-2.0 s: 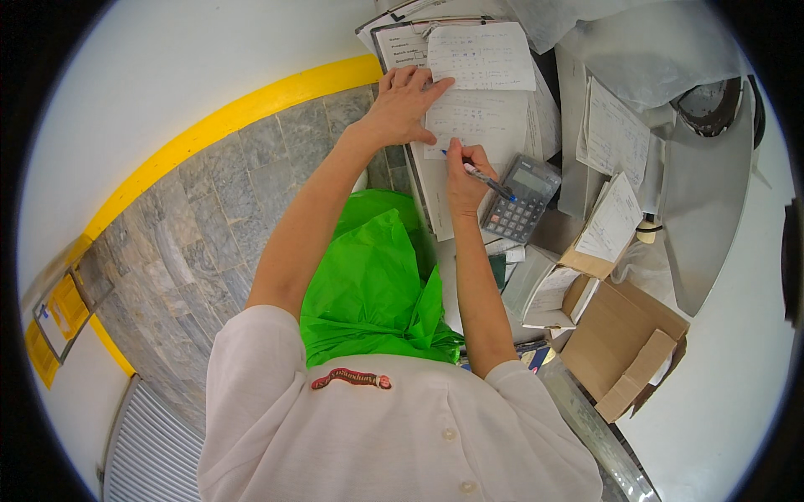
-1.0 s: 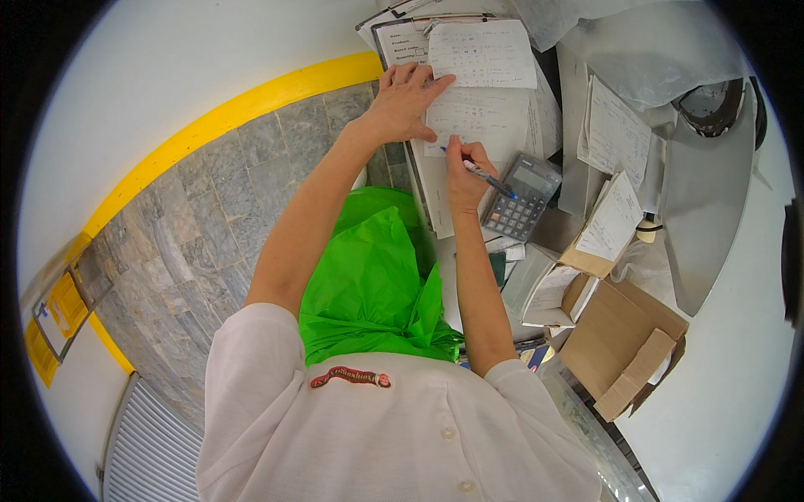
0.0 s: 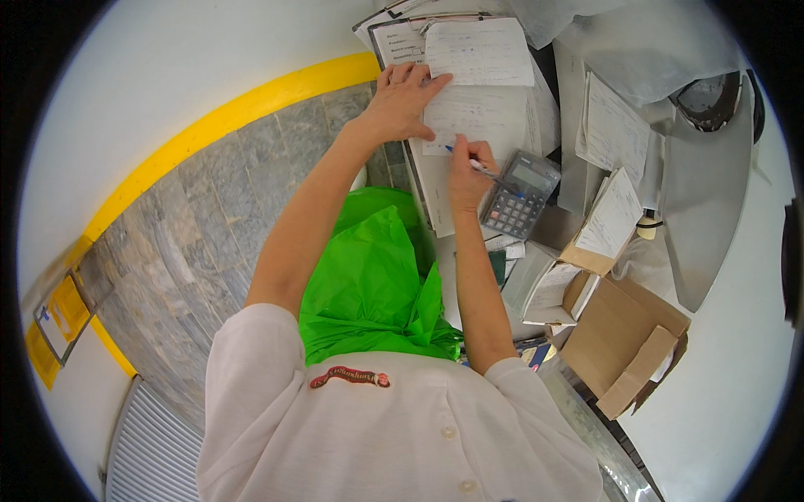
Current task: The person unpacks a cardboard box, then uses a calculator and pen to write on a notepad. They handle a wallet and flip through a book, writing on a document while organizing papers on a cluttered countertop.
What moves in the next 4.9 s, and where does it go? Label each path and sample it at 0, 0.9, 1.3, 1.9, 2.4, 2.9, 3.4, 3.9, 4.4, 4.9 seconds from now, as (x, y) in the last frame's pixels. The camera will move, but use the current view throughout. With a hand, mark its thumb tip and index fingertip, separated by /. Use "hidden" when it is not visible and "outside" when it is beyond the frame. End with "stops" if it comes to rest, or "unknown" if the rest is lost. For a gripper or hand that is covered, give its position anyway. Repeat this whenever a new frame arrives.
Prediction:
blue ballpoint pen: (481, 168) (501, 184) (498, 187) (499, 186) (497, 186) (495, 184) (494, 184) (494, 184) (491, 187) (499, 186)
right hand: (462, 138)/(461, 154) (494, 144)/(485, 148) (490, 147)/(483, 151) (496, 147)/(481, 150) (493, 145)/(481, 149) (487, 146)/(479, 150) (487, 145)/(478, 150) (487, 145)/(478, 150) (480, 146)/(472, 152) (485, 146)/(480, 154)

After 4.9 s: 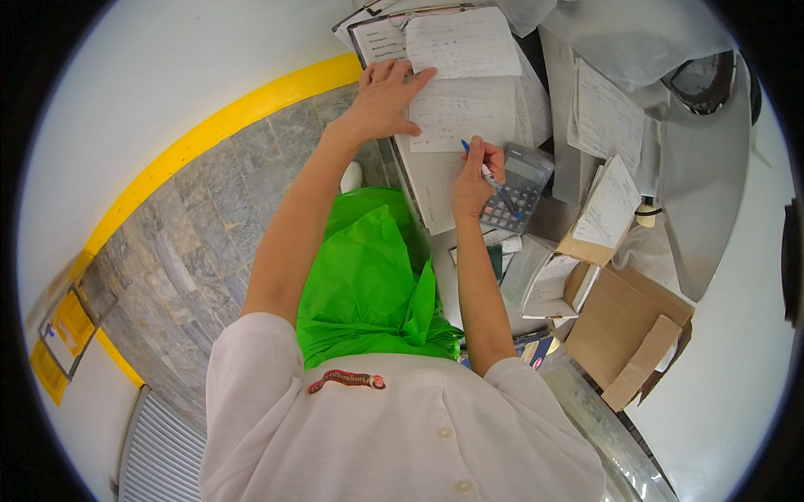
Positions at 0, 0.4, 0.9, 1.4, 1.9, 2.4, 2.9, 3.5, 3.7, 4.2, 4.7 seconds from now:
blue ballpoint pen: (491, 179) (486, 181) (499, 168) stops
right hand: (474, 140)/(470, 149) (472, 140)/(471, 146) (485, 127)/(480, 136) (467, 125)/(468, 140) (472, 124)/(470, 141) (475, 126)/(474, 143) (487, 131)/(482, 149) (477, 126)/(475, 144) stops

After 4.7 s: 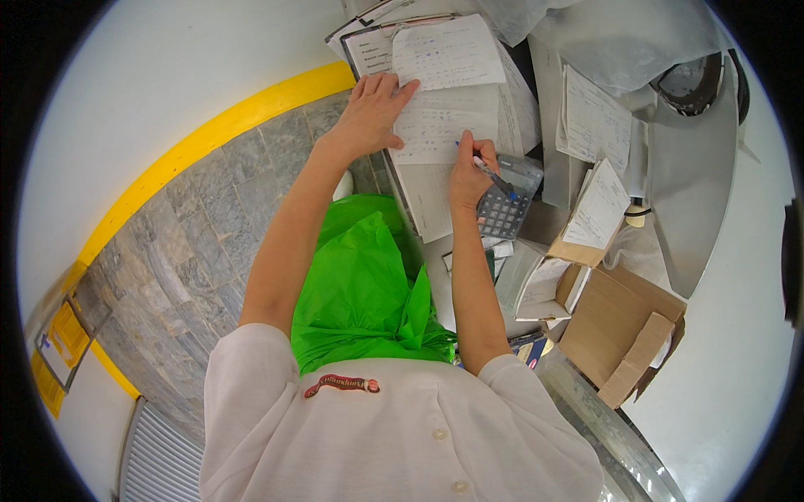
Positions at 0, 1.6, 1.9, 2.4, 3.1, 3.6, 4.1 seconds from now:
blue ballpoint pen: (486, 169) (489, 168) (495, 171) (475, 183) (455, 178) stops
right hand: (464, 135)/(464, 152) (472, 135)/(470, 153) (479, 140)/(475, 156) (452, 144)/(451, 153) (430, 144)/(434, 163) stops

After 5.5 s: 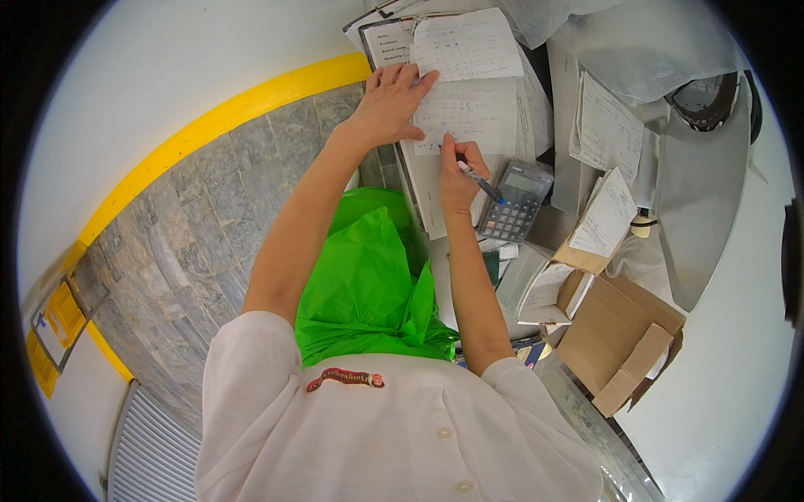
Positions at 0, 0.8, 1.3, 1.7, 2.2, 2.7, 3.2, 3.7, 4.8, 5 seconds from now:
blue ballpoint pen: (471, 173) (471, 172) (473, 173) (503, 166) (508, 244) (536, 326) (570, 355) (534, 405) (569, 337) (547, 345)
folded handwritten note sheets: (469, 80) (469, 80) (469, 80) (469, 80) (471, 82) (519, 134) (590, 437) (549, 432) (607, 358) (597, 340)
left hand: (414, 133)/(437, 73) (415, 132)/(437, 73) (415, 132)/(437, 74) (415, 132)/(437, 74) (414, 133)/(437, 75) (440, 91)/(458, 70) (553, 307)/(587, 270) (515, 327)/(518, 318) (554, 273)/(570, 269) (533, 278)/(546, 282)
right hand: (446, 138)/(449, 153) (447, 139)/(450, 154) (448, 138)/(451, 153) (495, 138)/(487, 155) (504, 218)/(488, 223) (512, 291)/(520, 280) (549, 342)/(582, 323) (522, 394)/(533, 388) (554, 343)/(577, 339) (540, 347)/(556, 343)

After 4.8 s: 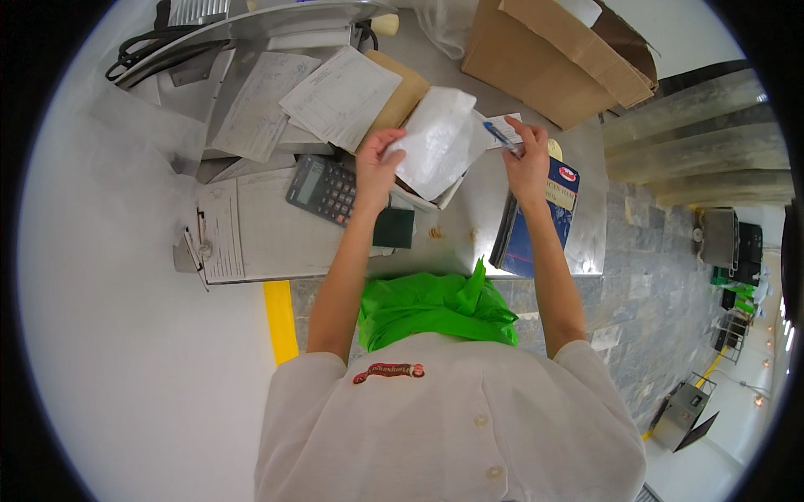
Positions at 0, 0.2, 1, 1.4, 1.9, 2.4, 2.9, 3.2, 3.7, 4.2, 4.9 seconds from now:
blue ballpoint pen: (500, 136) (511, 162) (476, 158) (407, 129) (438, 143) (491, 157) (503, 147) (489, 152) (460, 137) (425, 230) (478, 211)
stack of white paper slips: (340, 97) (340, 97) (351, 96) (362, 106) (392, 118) (455, 134) (458, 132) (446, 150) (436, 146) (440, 155) (440, 155)
dark green square pad: (393, 227) (393, 227) (393, 227) (393, 227) (393, 227) (393, 227) (393, 227) (393, 227) (393, 232) (379, 239) (330, 229)
creased handwritten paper sheet: (387, 248) (387, 248) (387, 248) (387, 248) (387, 248) (387, 248) (387, 248) (387, 248) (387, 248) (387, 248) (428, 233)
left hand: (402, 156)/(401, 136) (417, 171)/(425, 156) (346, 96)/(321, 70) (363, 100)/(328, 79) (351, 96)/(329, 83) (428, 129)/(422, 105) (394, 138)/(388, 108) (360, 224)/(357, 213) (400, 244)/(373, 215) (387, 244)/(364, 227) (333, 234)/(325, 212)
right hand: (506, 155)/(503, 126) (513, 170)/(512, 150) (453, 168)/(442, 160) (389, 124)/(391, 128) (415, 139)/(418, 129) (469, 158)/(476, 141) (475, 154)/(485, 137) (467, 166)/(473, 153) (457, 161)/(477, 137) (426, 243)/(420, 233) (453, 230)/(460, 223)

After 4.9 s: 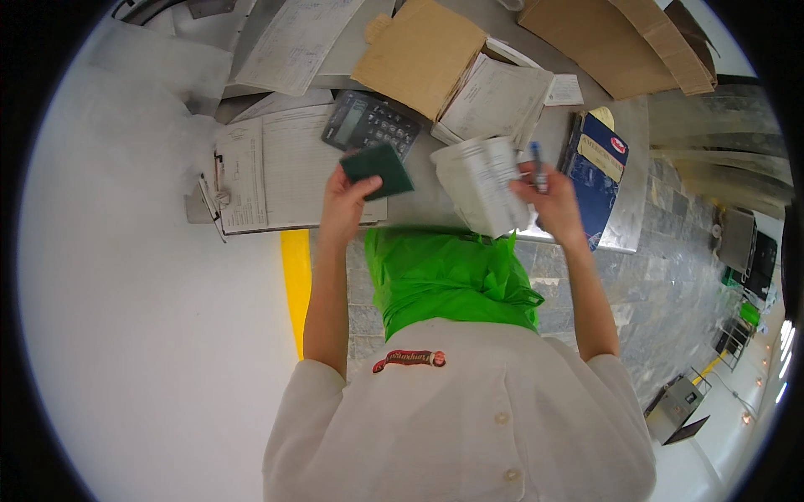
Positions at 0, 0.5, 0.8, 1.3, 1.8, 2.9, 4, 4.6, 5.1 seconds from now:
blue ballpoint pen: (538, 168) (616, 183) (631, 189) (636, 191) (646, 195) (652, 179) (527, 24) (488, 42) (532, 72)
dark green square pad: (376, 172) (316, 144) (300, 140) stops
gray calculator: (371, 127) (371, 127) (371, 127) (399, 126) (565, 110) hidden hidden hidden hidden
small white box with brown-lined lid: (492, 100) (492, 100) (492, 100) (492, 100) (492, 100) (499, 71) (539, 35) stops
creased handwritten paper sheet: (484, 186) (547, 178) (575, 167) (615, 171) (634, 175) (646, 173) (475, 170) (452, 178) (470, 156)
dark gray carbon paper: hidden hidden hidden hidden hidden hidden (513, 47) (466, 18) (466, 18)
small white printed card: (563, 90) (563, 90) (563, 90) (563, 90) (563, 90) (563, 90) (563, 90) (563, 90) (515, 79)
left hand: (376, 179)/(367, 155) (313, 145)/(295, 137) (335, 143)/(299, 129) (368, 146)/(334, 130) (424, 136)/(414, 98) (494, 138)/(505, 107) (430, 146)/(427, 143) (405, 168)/(408, 170) (427, 143)/(428, 143)
right hand: (511, 186)/(517, 179) (582, 182)/(590, 177) (606, 182)/(613, 177) (611, 183)/(618, 181) (623, 185)/(627, 183) (624, 176)/(626, 173) (514, 40)/(524, 46) (483, 53)/(488, 65) (526, 85)/(531, 88)

